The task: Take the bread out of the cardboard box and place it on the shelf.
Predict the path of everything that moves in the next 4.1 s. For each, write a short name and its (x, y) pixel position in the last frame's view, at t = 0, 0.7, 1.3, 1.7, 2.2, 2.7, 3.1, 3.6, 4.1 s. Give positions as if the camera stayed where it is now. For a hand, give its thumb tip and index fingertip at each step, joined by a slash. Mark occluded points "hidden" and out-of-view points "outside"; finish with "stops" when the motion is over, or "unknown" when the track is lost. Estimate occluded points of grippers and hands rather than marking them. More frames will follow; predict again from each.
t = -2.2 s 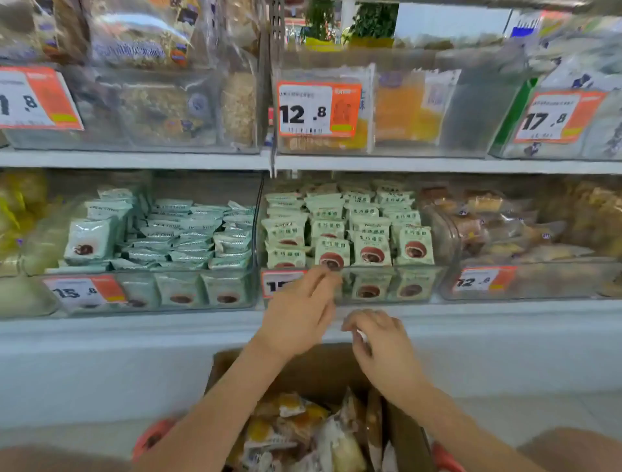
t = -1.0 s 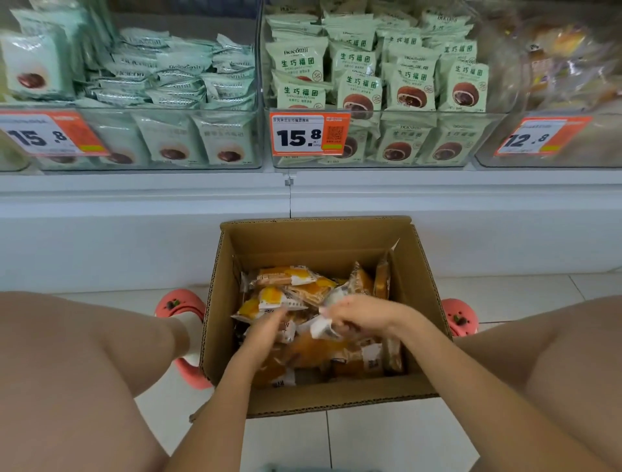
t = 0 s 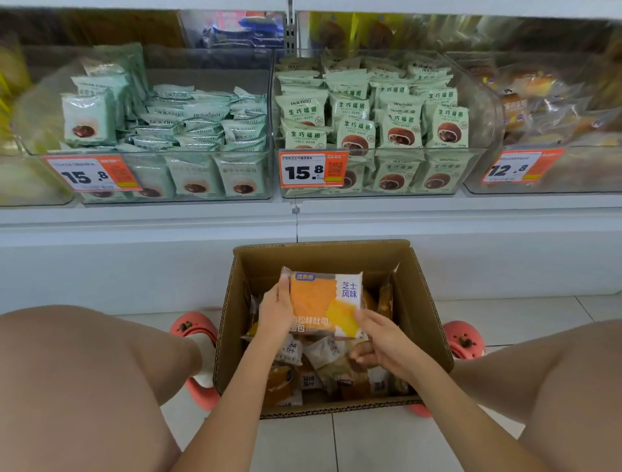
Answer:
orange cheese toast packet: (325, 304) (390, 227) outside outside outside outside hidden hidden hidden
orange cheese toast packet: hidden hidden hidden hidden hidden hidden hidden (298, 359) (321, 304)
left hand: (281, 271)/(300, 293) (385, 167)/(387, 178) outside outside outside (324, 258)/(334, 240) (267, 343)/(263, 332) (264, 333)/(254, 337) (325, 294)/(321, 295)
right hand: (350, 309)/(343, 312) (394, 218)/(411, 163) outside outside outside (357, 276)/(361, 275) (291, 351)/(303, 359) (310, 361)/(309, 357) (342, 334)/(334, 315)

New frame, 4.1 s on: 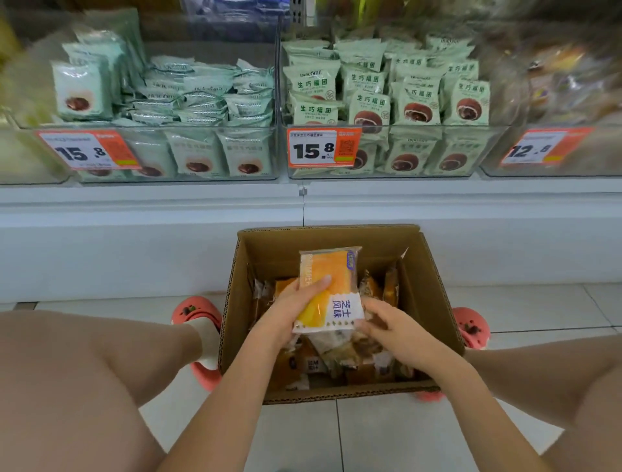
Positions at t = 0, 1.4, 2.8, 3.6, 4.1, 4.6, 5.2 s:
orange cheese toast packet: (328, 289) outside outside stops
orange cheese toast packet: hidden hidden hidden (341, 280) (335, 307) (391, 249) outside
left hand: (333, 279)/(328, 280) outside (339, 262)/(342, 246) (325, 275)/(344, 294) (329, 306)/(336, 297) (394, 221)/(371, 230) outside
right hand: (352, 320)/(343, 301) outside (391, 256)/(381, 248) (342, 302)/(340, 290) (372, 272)/(380, 255) (442, 208)/(414, 218) outside

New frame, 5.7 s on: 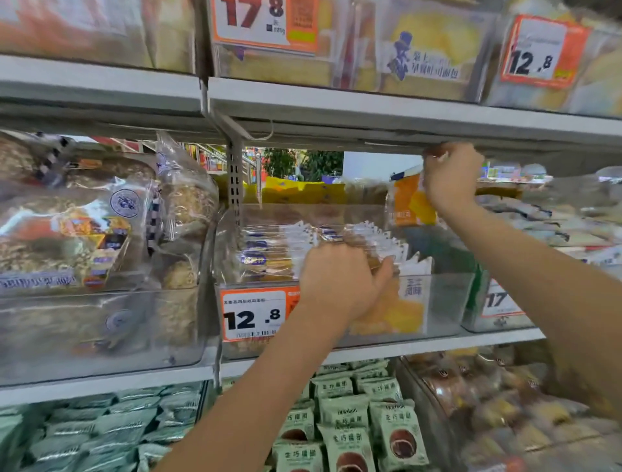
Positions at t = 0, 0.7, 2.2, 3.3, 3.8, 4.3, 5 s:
orange cheese toast packet: hidden hidden outside outside outside (491, 430) (436, 205)
left hand: (392, 250)/(347, 278) (394, 248)/(351, 277) outside outside outside (394, 315)/(362, 307) (377, 234)/(404, 238)
right hand: (430, 153)/(426, 152) (375, 218)/(384, 223) outside outside outside (511, 425)/(504, 411) (435, 179)/(459, 196)

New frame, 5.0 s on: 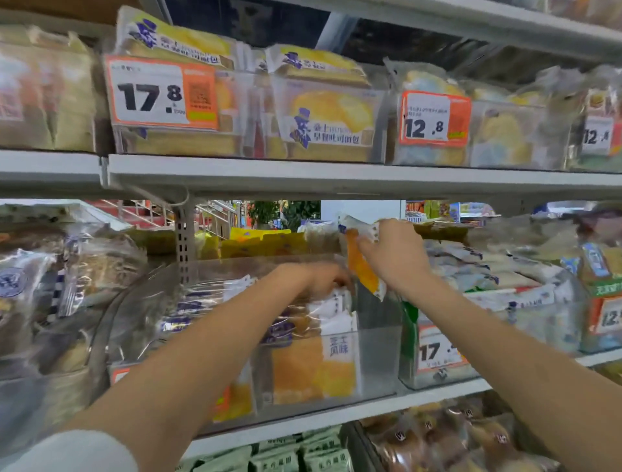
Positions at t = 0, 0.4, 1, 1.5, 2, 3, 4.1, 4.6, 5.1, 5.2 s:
orange cheese toast packet: (362, 257) (345, 276) (350, 286) (341, 279) (343, 281) hidden hidden hidden hidden hidden
left hand: (318, 286)/(349, 287) (320, 288)/(343, 290) (342, 286)/(334, 289) (331, 265)/(330, 266) (332, 266)/(335, 259) (319, 283)/(318, 283) outside outside outside outside
right hand: (359, 232)/(381, 247) (329, 261)/(346, 243) (341, 272)/(338, 269) (334, 288)/(332, 270) (349, 304)/(334, 271) (350, 296)/(342, 285) outside outside outside outside

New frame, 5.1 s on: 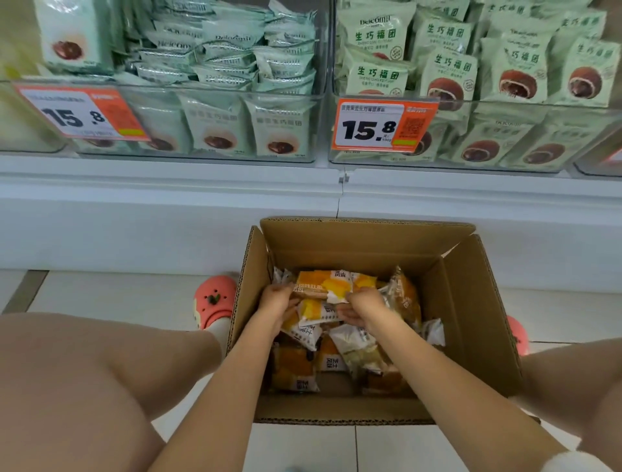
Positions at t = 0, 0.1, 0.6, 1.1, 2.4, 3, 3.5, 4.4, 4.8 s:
orange cheese toast packet: (322, 285) (323, 288) (354, 262) (582, 108) outside outside outside hidden hidden
left hand: (292, 287)/(292, 286) (297, 283)/(296, 286) (332, 243)/(330, 245) outside outside unknown
right hand: (345, 295)/(348, 291) (346, 294)/(346, 295) (382, 309)/(388, 306) outside outside outside outside (400, 350)/(402, 332) (385, 356)/(385, 341)

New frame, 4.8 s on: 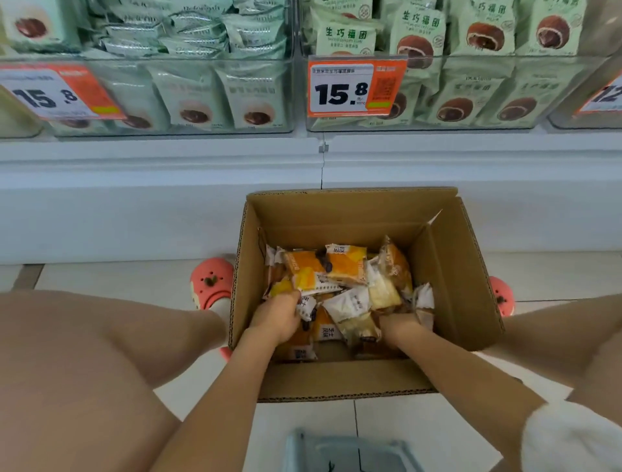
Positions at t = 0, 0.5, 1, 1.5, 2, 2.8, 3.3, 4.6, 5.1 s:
orange cheese toast packet: hidden (361, 280) (371, 290) (350, 252) (380, 250) hidden hidden outside outside
left hand: (298, 306)/(305, 299) (320, 264)/(341, 304) (354, 289)/(356, 271) (345, 241)/(366, 247) (402, 267)/(398, 245) unknown
right hand: (377, 321)/(377, 308) (383, 291)/(378, 277) (395, 271)/(387, 261) (375, 297)/(350, 293) (395, 244)/(384, 230) unknown

